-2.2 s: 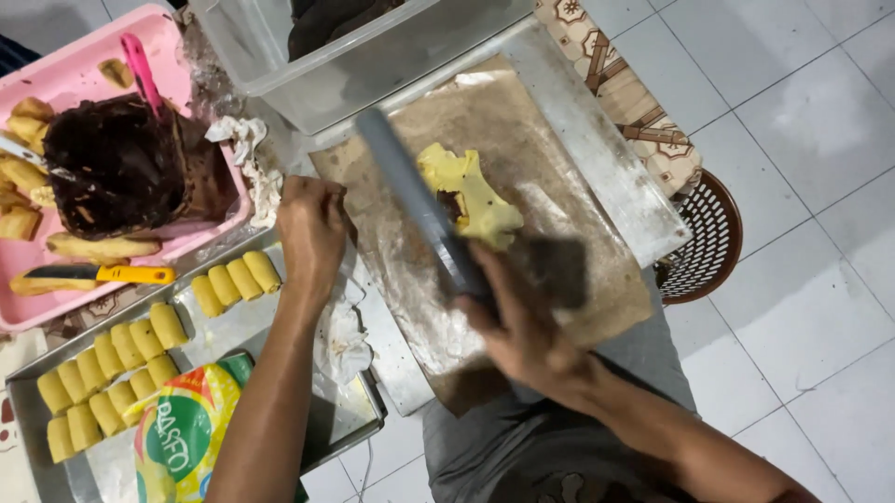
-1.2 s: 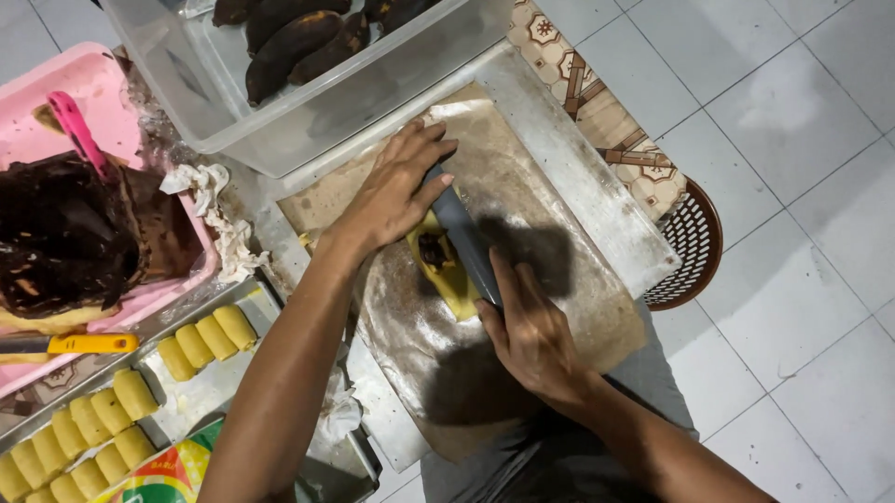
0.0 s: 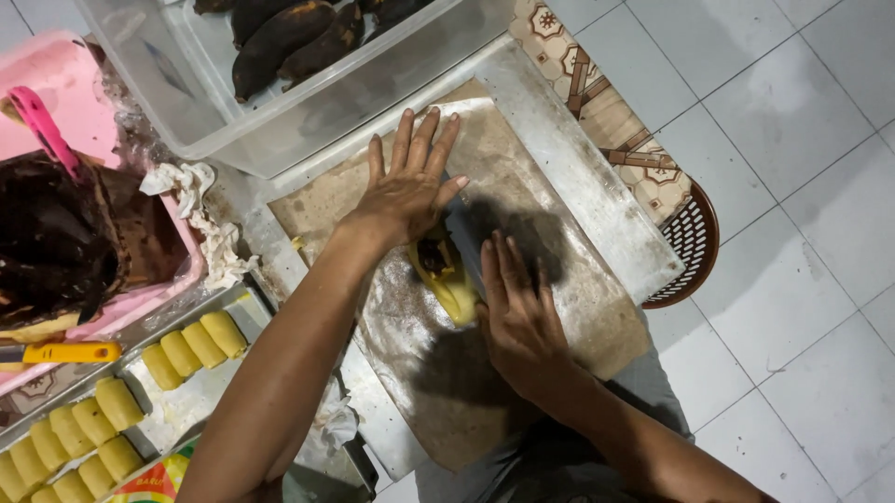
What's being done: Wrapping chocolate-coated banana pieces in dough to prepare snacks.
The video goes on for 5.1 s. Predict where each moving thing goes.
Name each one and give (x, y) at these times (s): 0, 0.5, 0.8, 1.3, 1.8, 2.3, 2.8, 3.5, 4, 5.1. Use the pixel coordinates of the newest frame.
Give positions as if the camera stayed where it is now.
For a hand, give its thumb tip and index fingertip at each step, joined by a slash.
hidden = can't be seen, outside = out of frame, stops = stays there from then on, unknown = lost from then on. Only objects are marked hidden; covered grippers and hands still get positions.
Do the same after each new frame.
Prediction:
grey rolling pin: (470, 254) (484, 249) (499, 250) (503, 247) (475, 248) (474, 247) (481, 249) (487, 255) (507, 279) (343, 361)
left hand: (463, 178)/(452, 121) (483, 167)/(466, 110) (507, 161)/(493, 96) (501, 166)/(499, 123) (474, 190)/(479, 150) (472, 180)/(483, 121) (480, 164)/(488, 101) (511, 164)/(512, 97) (432, 179)/(434, 137) (418, 205)/(437, 186)
right hand: (476, 302)/(484, 246) (484, 300)/(501, 236) (503, 300)/(529, 236) (506, 310)/(521, 247) (484, 311)/(496, 252) (473, 306)/(494, 249) (475, 300)/(503, 239) (481, 304)/(512, 245) (505, 348)/(504, 272) (488, 224)/(475, 198)

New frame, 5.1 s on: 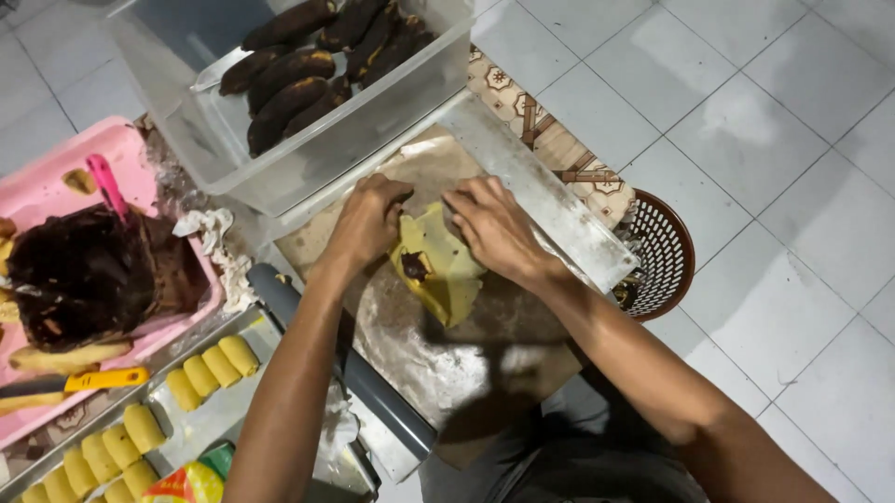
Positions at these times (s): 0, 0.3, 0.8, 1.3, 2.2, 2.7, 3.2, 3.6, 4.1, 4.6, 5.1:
yellow dough with chocolate banana filling: (438, 263) (435, 261) (438, 271) (436, 267) (439, 267) (439, 272) (427, 268) (417, 269) stops
left hand: (399, 209)/(414, 193) (401, 209)/(414, 188) (424, 220)/(429, 201) (416, 216)/(426, 211) (397, 265)/(435, 227) (385, 264)/(430, 215) (397, 261)/(429, 220) (393, 264)/(421, 224) (394, 267)/(420, 224) (395, 275)/(400, 244) (396, 274)/(394, 241)
right hand: (459, 220)/(447, 200) (438, 212)/(437, 200) (436, 211)/(440, 208) (452, 232)/(450, 223) (457, 246)/(452, 242) (452, 242)/(446, 237) (429, 237)/(422, 236) (414, 241)/(412, 243) (408, 248)/(404, 251) (412, 281)/(378, 257) (436, 309)/(417, 272)

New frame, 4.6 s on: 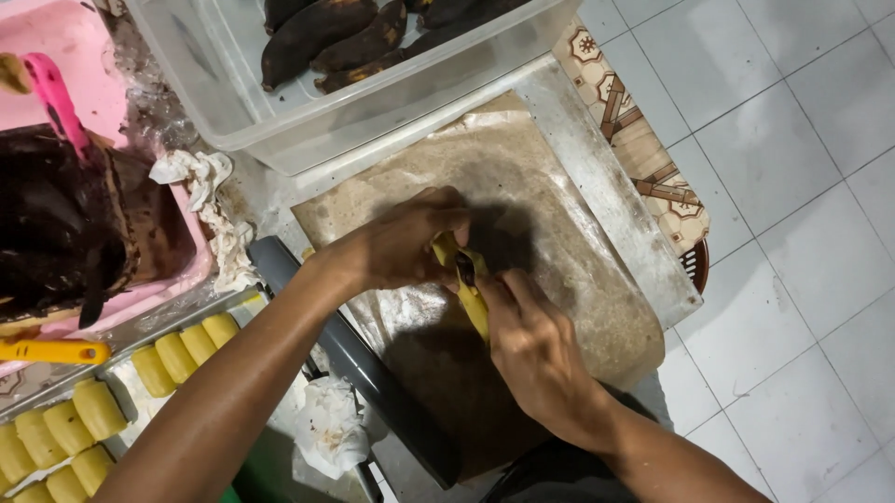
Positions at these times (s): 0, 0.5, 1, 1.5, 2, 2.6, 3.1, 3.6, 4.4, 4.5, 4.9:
left hand: (446, 285)/(459, 251) (450, 288)/(456, 249) (452, 296)/(454, 258) (451, 292)/(454, 259) (471, 322)/(455, 254) (468, 319)/(453, 254) (474, 306)/(452, 239) (465, 315)/(460, 242) (453, 316)/(456, 276) (454, 341)/(463, 316) (497, 380)/(482, 341)
right hand: (487, 317)/(477, 304) (496, 342)/(489, 301) (477, 359)/(474, 318) (500, 326)/(494, 308) (500, 323)/(494, 318) (492, 320)/(493, 326) (505, 317)/(498, 316) (494, 337)/(488, 320) (534, 332)/(516, 313) (535, 335)/(518, 315) (524, 365)/(509, 349)

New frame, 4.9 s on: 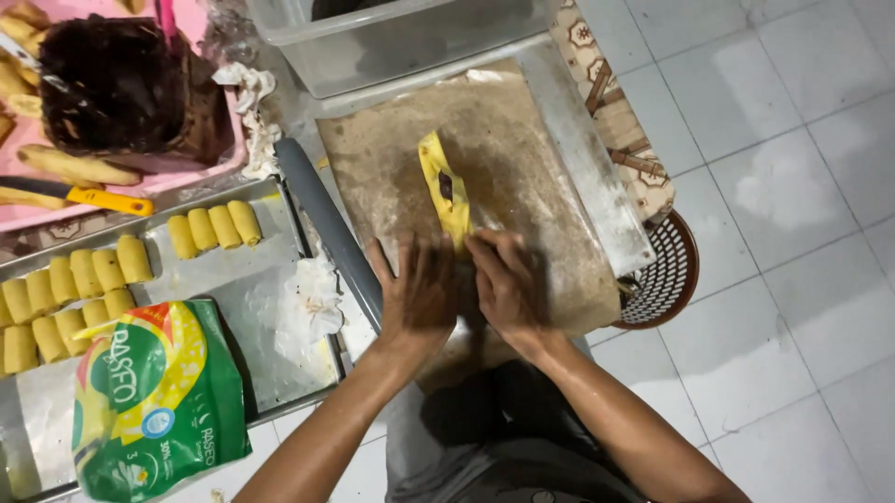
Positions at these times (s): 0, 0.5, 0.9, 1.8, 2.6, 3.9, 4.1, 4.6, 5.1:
grey rolling pin: (341, 251) (341, 251) (341, 251) (358, 242) (463, 222) (463, 218) (465, 226) (474, 246) (478, 262)
left hand: (459, 281)/(449, 237) (459, 283)/(458, 245) (412, 295)/(398, 260) (395, 289)/(336, 249) (412, 245)/(427, 223) (427, 266)/(439, 225) (439, 276)/(442, 236) (446, 292)/(452, 258) (438, 291)/(456, 270)
right hand: (480, 258)/(467, 236) (478, 263)/(460, 248) (468, 240)/(468, 242) (463, 239)/(455, 227) (509, 214)/(492, 192) (503, 214)/(490, 186) (512, 226)/(496, 201) (532, 255)/(508, 244) (520, 252)/(507, 237)

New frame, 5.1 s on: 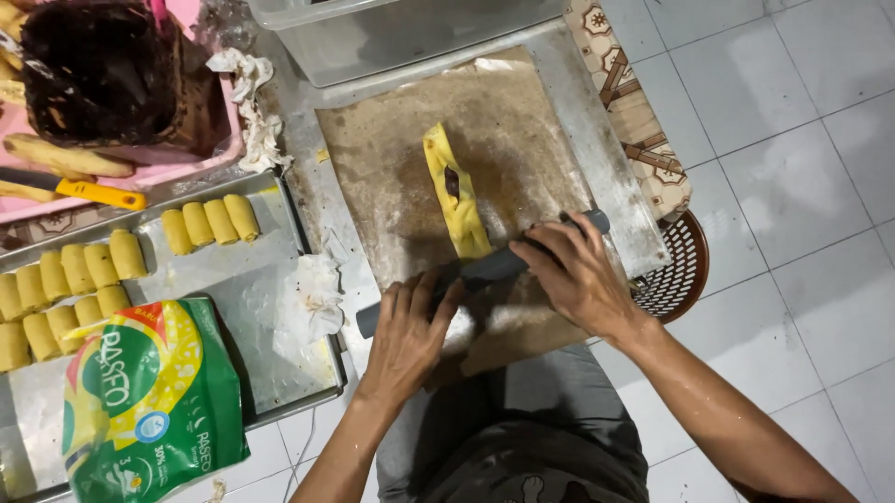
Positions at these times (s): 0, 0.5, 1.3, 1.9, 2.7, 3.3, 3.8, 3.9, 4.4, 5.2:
grey rolling pin: (484, 271) (465, 226) (468, 235) (475, 253) (445, 153) (432, 147) (422, 135) (421, 129) (413, 117) (419, 107)
left hand: (443, 302)/(461, 280) (415, 255)/(433, 229) (415, 291)/(444, 258) (443, 280)/(462, 265) (399, 193)/(401, 146) (394, 179)/(396, 137) (385, 150)/(388, 135) (383, 143)/(386, 128) (384, 109)/(381, 97) (431, 231)/(420, 220)
right hand: (528, 260)/(515, 245) (511, 218)/(495, 198) (540, 243)/(504, 228) (543, 271)/(517, 261) (511, 147)/(491, 123) (486, 140)/(469, 124) (472, 128)/(447, 86) (468, 122)/(445, 79) (452, 87)/(442, 54) (475, 214)/(482, 202)

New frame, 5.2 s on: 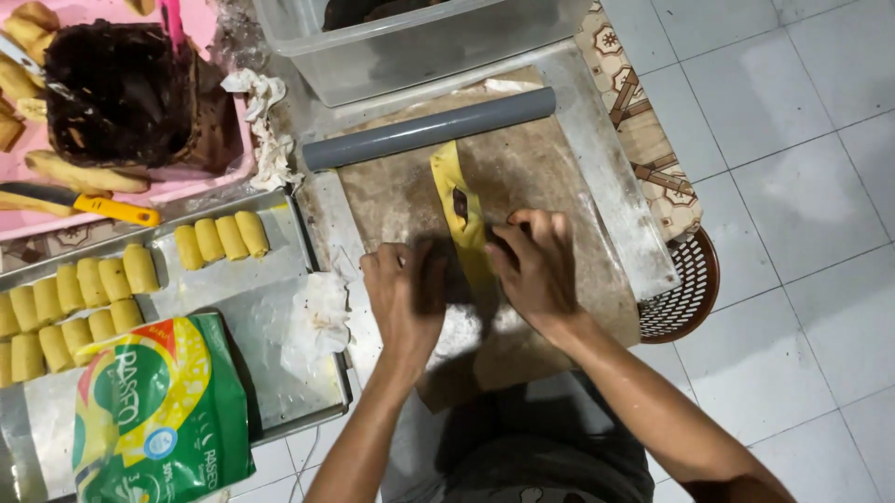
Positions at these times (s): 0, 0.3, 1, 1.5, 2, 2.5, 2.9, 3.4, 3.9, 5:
left hand: (446, 262)/(435, 251) (466, 257)/(459, 257) (471, 263)/(462, 263) (462, 268)/(436, 249) (473, 276)/(473, 255) (471, 267)/(472, 250) (468, 273)/(439, 200) (455, 252)/(457, 236) (456, 259)/(453, 234) (471, 244)/(462, 234)
right hand: (489, 245)/(496, 233) (485, 256)/(493, 252) (501, 276)/(488, 250) (473, 309)/(470, 267) (494, 272)/(481, 265) (494, 259)/(476, 256) (483, 252)/(479, 257) (490, 248)/(476, 242) (486, 248)/(471, 240) (478, 235)/(471, 215)

